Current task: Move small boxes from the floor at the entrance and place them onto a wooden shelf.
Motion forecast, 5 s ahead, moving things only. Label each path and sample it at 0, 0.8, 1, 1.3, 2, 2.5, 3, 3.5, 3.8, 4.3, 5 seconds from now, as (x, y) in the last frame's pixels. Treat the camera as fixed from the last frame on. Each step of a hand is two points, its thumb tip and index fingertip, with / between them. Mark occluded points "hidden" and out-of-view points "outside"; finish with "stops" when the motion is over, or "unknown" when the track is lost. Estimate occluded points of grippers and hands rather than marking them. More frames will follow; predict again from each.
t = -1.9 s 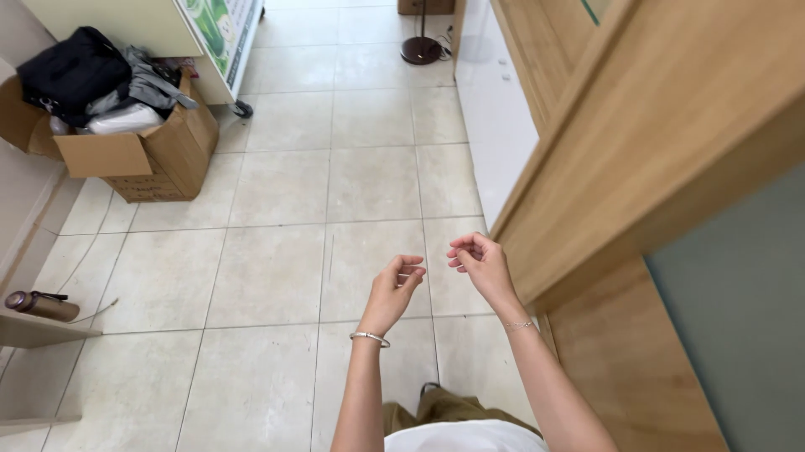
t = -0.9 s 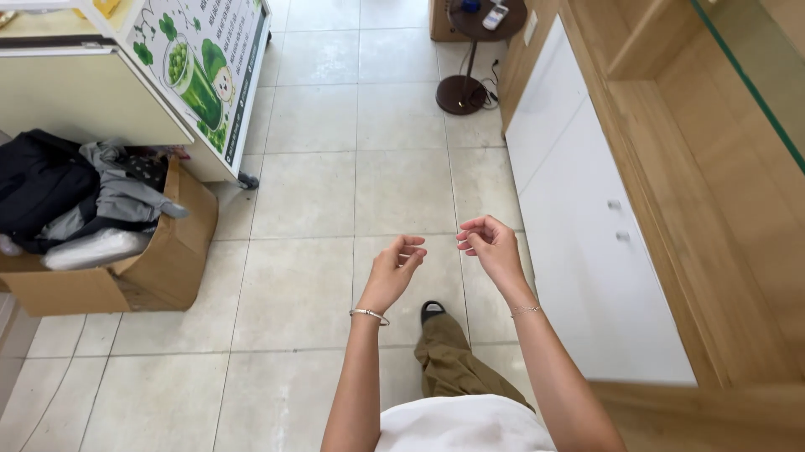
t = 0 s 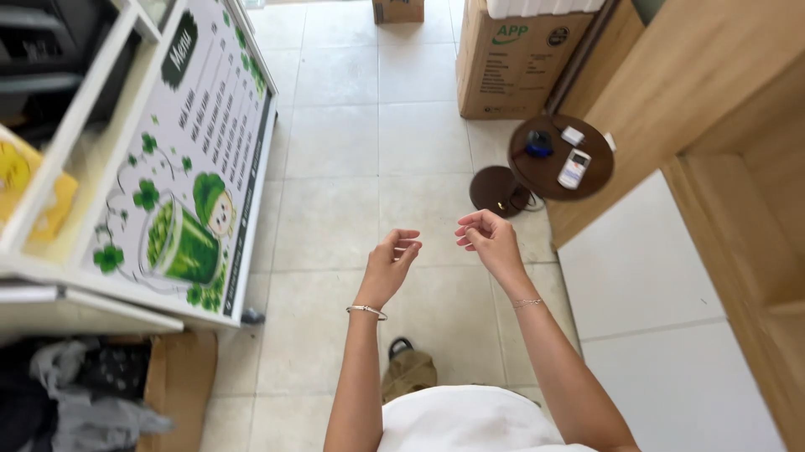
left hand: (418, 244)/(416, 236) (377, 17)/(379, 19) outside outside outside outside outside outside outside outside outside
right hand: (470, 227)/(462, 224) (410, 9)/(405, 9) outside outside outside outside outside outside outside outside outside

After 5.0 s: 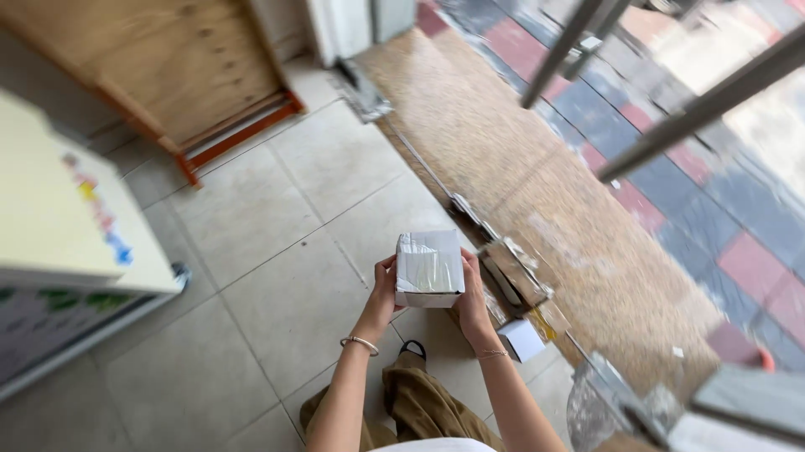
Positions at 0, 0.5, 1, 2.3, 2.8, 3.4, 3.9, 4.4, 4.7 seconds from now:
taped white box: (429, 267) (169, 402) outside outside hidden hidden hidden hidden hidden
left hand: (391, 261)/(401, 258) (116, 445)/(148, 405) outside outside unknown
right hand: (467, 259)/(454, 248) (183, 380)/(171, 366) outside unknown

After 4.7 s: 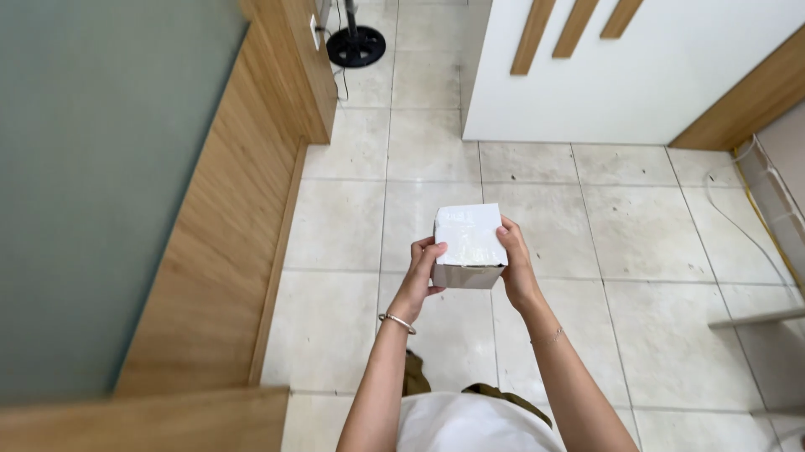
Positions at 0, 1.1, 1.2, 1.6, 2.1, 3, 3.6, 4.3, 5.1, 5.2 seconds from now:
taped white box: (469, 245) outside outside outside outside outside outside outside outside outside
left hand: (441, 246)/(434, 239) outside outside outside outside outside outside outside outside outside
right hand: (504, 230)/(495, 216) outside outside outside outside outside outside outside outside outside

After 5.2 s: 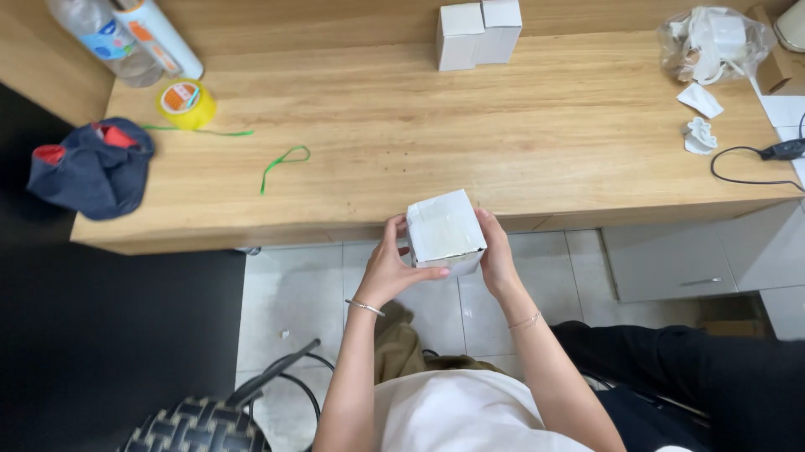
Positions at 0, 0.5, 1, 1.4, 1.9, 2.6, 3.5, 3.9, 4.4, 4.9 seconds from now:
taped white box: (445, 234) (410, 95) (413, 40) (420, 51) (428, 63) (423, 29) hidden hidden hidden hidden
left hand: (447, 273)/(407, 214) (414, 137)/(385, 89) (415, 73)/(389, 42) (415, 87)/(402, 87) (424, 71)/(397, 65) (403, 111)/(397, 116) (349, 349)/(350, 349) outside outside outside
right hand: (483, 213)/(464, 209) (456, 122)/(449, 119) (462, 146)/(457, 144) (474, 136)/(470, 135) (474, 145)/(469, 145) (461, 113)/(451, 112) (343, 303)/(336, 310) outside outside outside

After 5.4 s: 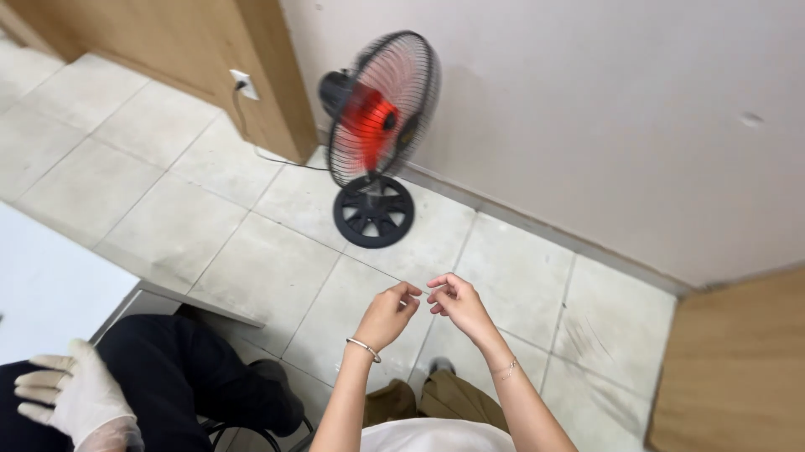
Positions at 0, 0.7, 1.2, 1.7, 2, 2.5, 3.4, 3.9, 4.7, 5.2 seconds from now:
left hand: (415, 301)/(416, 293) (271, 176)/(263, 171) (111, 114)/(109, 113) outside outside outside outside outside outside outside
right hand: (437, 291)/(430, 286) (292, 164)/(287, 166) (139, 99)/(136, 103) (31, 39)/(32, 45) outside outside outside outside outside outside

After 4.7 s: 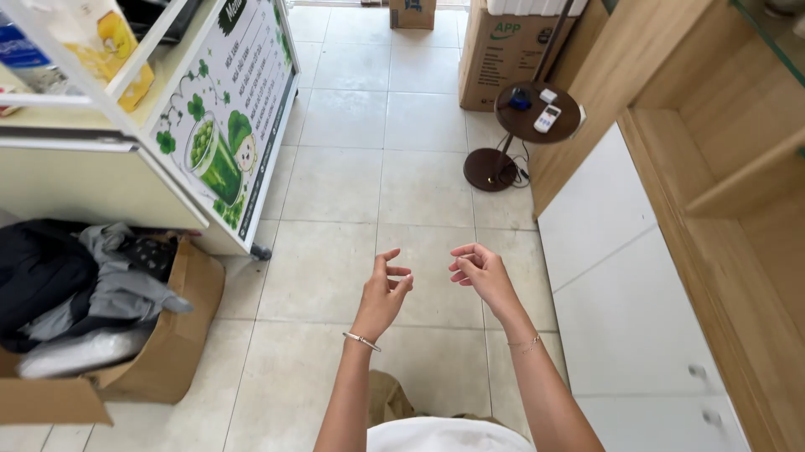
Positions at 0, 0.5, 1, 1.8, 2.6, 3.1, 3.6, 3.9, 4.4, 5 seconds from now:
left hand: (409, 276)/(396, 251) (382, 102)/(378, 93) (391, 16)/(389, 14) outside outside outside outside outside outside outside
right hand: (461, 258)/(453, 255) (427, 104)/(423, 106) (425, 21)/(422, 24) outside outside outside outside outside outside outside

